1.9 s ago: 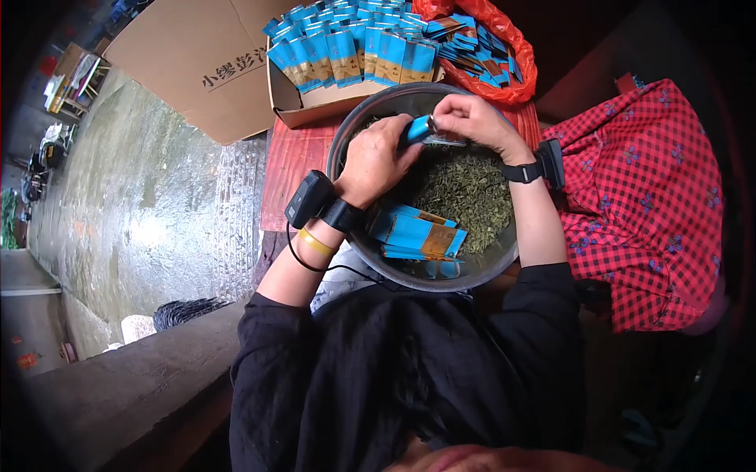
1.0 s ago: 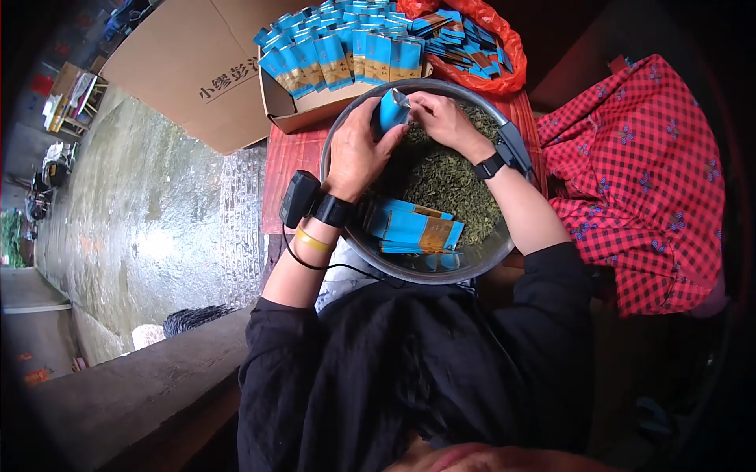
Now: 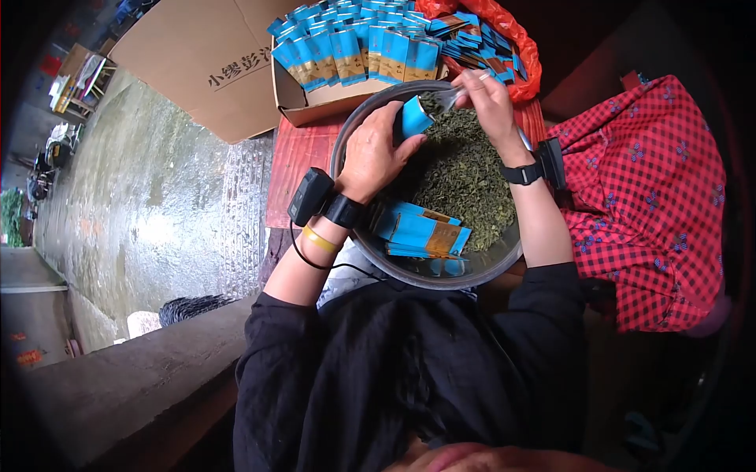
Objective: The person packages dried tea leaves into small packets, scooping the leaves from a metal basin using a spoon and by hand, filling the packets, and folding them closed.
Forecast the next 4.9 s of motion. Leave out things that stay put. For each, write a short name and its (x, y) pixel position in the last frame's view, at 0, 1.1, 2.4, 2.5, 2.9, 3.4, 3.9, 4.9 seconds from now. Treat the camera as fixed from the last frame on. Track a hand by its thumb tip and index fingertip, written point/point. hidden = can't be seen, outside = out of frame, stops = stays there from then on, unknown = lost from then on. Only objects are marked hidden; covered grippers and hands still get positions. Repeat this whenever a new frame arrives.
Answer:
small clear plastic spoon: (449, 98) (448, 117) (426, 124) (429, 124) (456, 97) (434, 109) (441, 106) (422, 143)
blue and gold tea packet: (415, 118) (409, 114) (407, 116) (408, 116) (412, 121) (411, 121) (410, 122) (396, 117)
left hand: (420, 140)/(399, 106) (416, 130)/(393, 96) (414, 136)/(390, 98) (415, 139)/(392, 103) (417, 144)/(396, 107) (417, 142)/(397, 107) (415, 138)/(401, 105) (414, 124)/(383, 77)
right hand: (467, 72)/(452, 85) (452, 92)/(447, 111) (421, 120)/(419, 122) (429, 113)/(429, 123) (467, 75)/(457, 88) (443, 102)/(449, 98) (459, 85)/(458, 87) (401, 151)/(398, 131)

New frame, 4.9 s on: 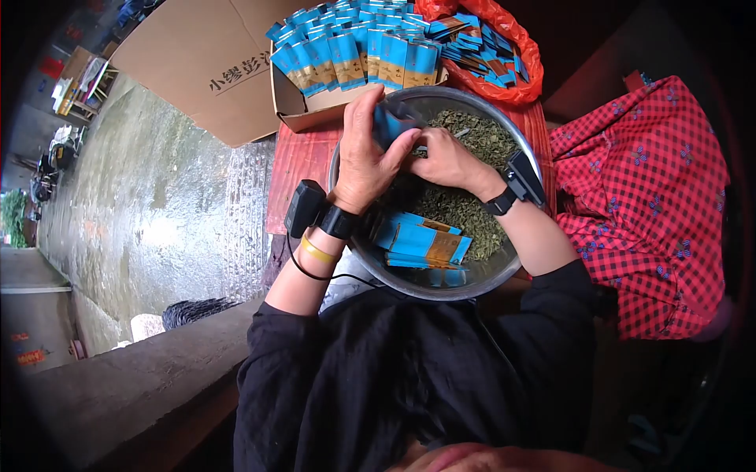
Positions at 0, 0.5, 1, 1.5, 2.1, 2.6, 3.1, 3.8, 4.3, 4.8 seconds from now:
blue and gold tea packet: (393, 125) (405, 119) (412, 129) (413, 149) (417, 139) (430, 150) (423, 138) (417, 118) (382, 78) (360, 55)
left hand: (412, 132)/(379, 84) (399, 126)/(389, 112) (406, 125)/(400, 114) (408, 131)/(398, 134) (404, 123)/(398, 126) (418, 138)/(413, 138) (417, 130)/(411, 124) (402, 126)/(391, 132) (364, 91)/(362, 87) (351, 57)/(349, 64)
right hand: (399, 159)/(396, 139) (416, 135)/(412, 119) (421, 130)/(418, 110) (421, 128)/(421, 119) (426, 124)/(426, 101) (429, 167)/(433, 150) (434, 123)/(432, 101) (420, 123)/(426, 118) (431, 115)/(429, 103) (436, 120)/(429, 114)

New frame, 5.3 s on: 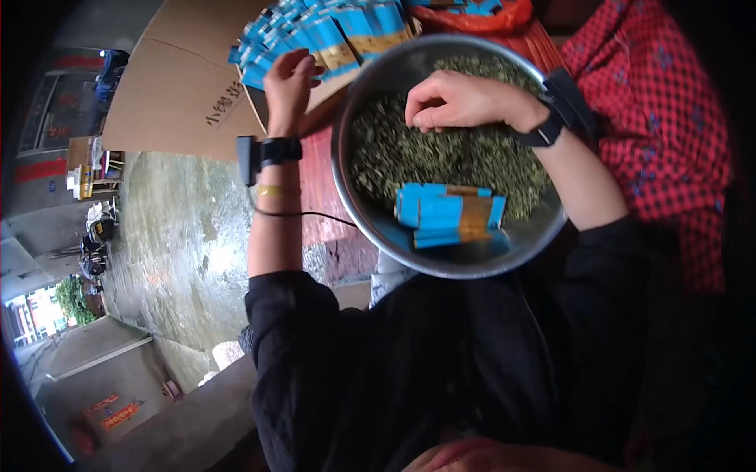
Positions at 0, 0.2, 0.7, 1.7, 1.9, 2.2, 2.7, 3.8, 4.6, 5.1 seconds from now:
small clear plastic spoon: (432, 104) (432, 104) (432, 104) hidden hidden hidden hidden (430, 104) (428, 86) (417, 88)
blue and gold tea packet: (461, 214) (461, 214) (450, 215) (383, 124) (379, 113) (397, 122) (408, 126) (394, 121) (380, 112) (379, 114)
left hand: (309, 56)/(309, 52) (359, 104)/(365, 99) (410, 143)/(417, 139) (399, 136)/(371, 102) (396, 137)/(345, 96) (408, 146)/(368, 94) (411, 152)/(384, 105) (407, 145)/(384, 109) (395, 134)/(366, 109) (392, 134)/(364, 111)
right hand: (418, 124)/(417, 127) (426, 200)/(430, 181) (446, 229)/(438, 198) (384, 95)/(391, 105) (391, 82)/(396, 95) (394, 97)/(397, 113) (412, 104)/(409, 108) (445, 101)/(456, 93) (443, 82)/(440, 78) (425, 78)/(425, 71)

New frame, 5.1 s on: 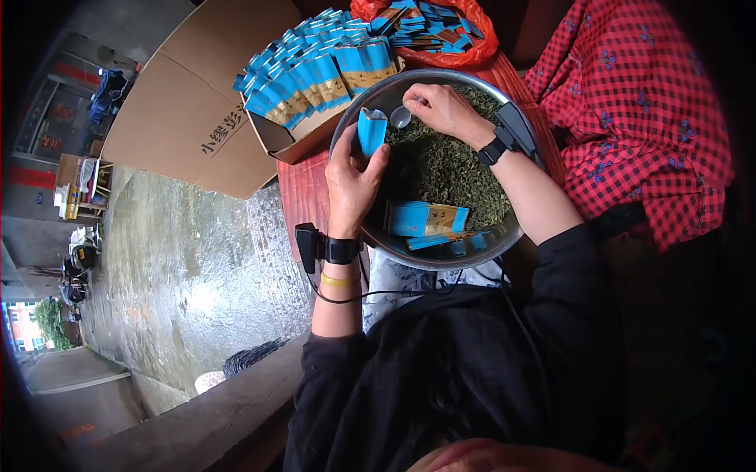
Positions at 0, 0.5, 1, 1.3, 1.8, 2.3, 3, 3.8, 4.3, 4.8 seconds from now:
small clear plastic spoon: (403, 114) (408, 126) (416, 94) (415, 103) (414, 116) (421, 95) (411, 102) (393, 110) (389, 124) (403, 129)
blue and gold tea packet: (372, 133) (375, 134) (383, 138) (387, 142) (381, 138) stops
left hand: (384, 147)/(361, 130) (387, 149)/(364, 130) (393, 155)/(369, 130) stops
right hand: (410, 105)/(409, 100) (399, 103)/(407, 117) (417, 62)/(415, 82) (386, 120)/(395, 115) (411, 99)/(418, 98) (422, 65)/(422, 82) (415, 81)/(422, 80) (404, 91)/(402, 93) (393, 116)/(397, 112) (400, 116)/(407, 114)

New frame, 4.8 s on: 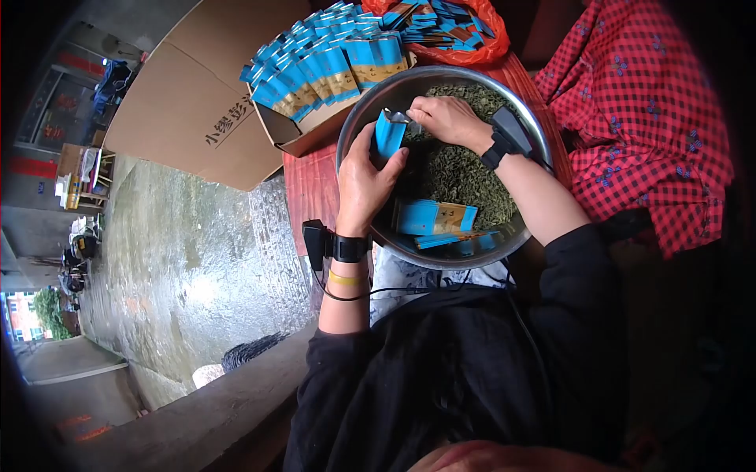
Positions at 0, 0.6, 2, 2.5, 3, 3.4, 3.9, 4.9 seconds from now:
small clear plastic spoon: (413, 125) (405, 110) hidden hidden hidden hidden hidden hidden
blue and gold tea packet: (390, 135) (392, 134) (389, 143) (383, 155) (396, 140) (382, 142) (381, 121) (387, 138)
left hand: (405, 153)/(379, 124) (406, 152)/(381, 125) (378, 138)/(382, 139) (380, 138)/(381, 135) (383, 142)/(380, 147) (369, 139)/(371, 143) (371, 133)/(358, 118) (376, 138)/(377, 146)
right hand: (411, 112)/(418, 110) (419, 93)/(422, 90) (405, 141)/(405, 129) (393, 142)/(397, 134) (395, 119)/(400, 113) (393, 138)/(406, 138) (395, 128)/(404, 120) (395, 129)/(395, 118)

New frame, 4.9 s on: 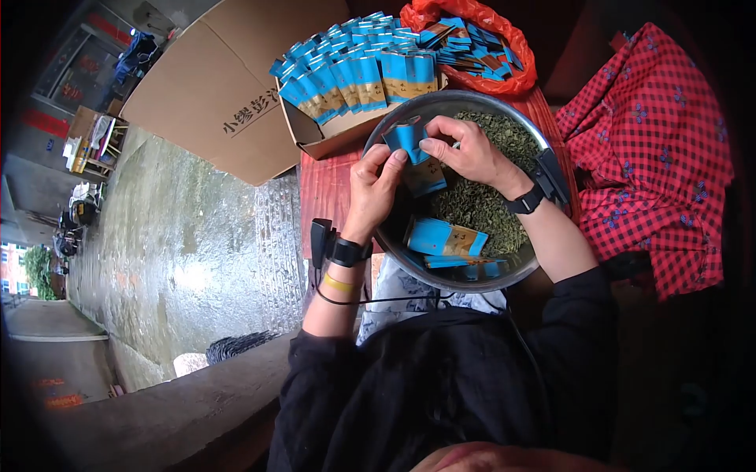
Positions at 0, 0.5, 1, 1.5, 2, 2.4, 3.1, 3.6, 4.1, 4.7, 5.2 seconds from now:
small clear plastic spoon: hidden hidden (480, 130) (480, 130) (480, 130) (480, 130) (480, 130) (480, 130) (480, 130) (480, 130) (445, 147)
blue and gold tea packet: (415, 156) (367, 79) (378, 82) (378, 82) hidden hidden hidden hidden hidden hidden hidden
blue and gold tea packet: (448, 240) (448, 240) (448, 240) (448, 240) (456, 251) (460, 242) (412, 170) (425, 174) (432, 180) (430, 183) (401, 164)
left hand: (403, 154)/(402, 161) (359, 76)/(361, 79) (359, 83)/(357, 81) (413, 158)/(410, 136) (422, 163)/(417, 148) (423, 161)/(420, 150) (424, 178)/(433, 169) (438, 186)/(432, 158) (453, 199)/(435, 160) (452, 202)/(440, 165) (424, 172)/(399, 150)
right hand: (423, 148)/(424, 137) (435, 134)/(425, 127) (429, 163)/(422, 164) (438, 226)/(438, 220) (450, 263)/(451, 250) (455, 237)/(455, 232) (425, 141)/(416, 144) (432, 169)/(413, 142) (440, 172)/(420, 153) (449, 180)/(424, 156) (466, 142)/(465, 137)

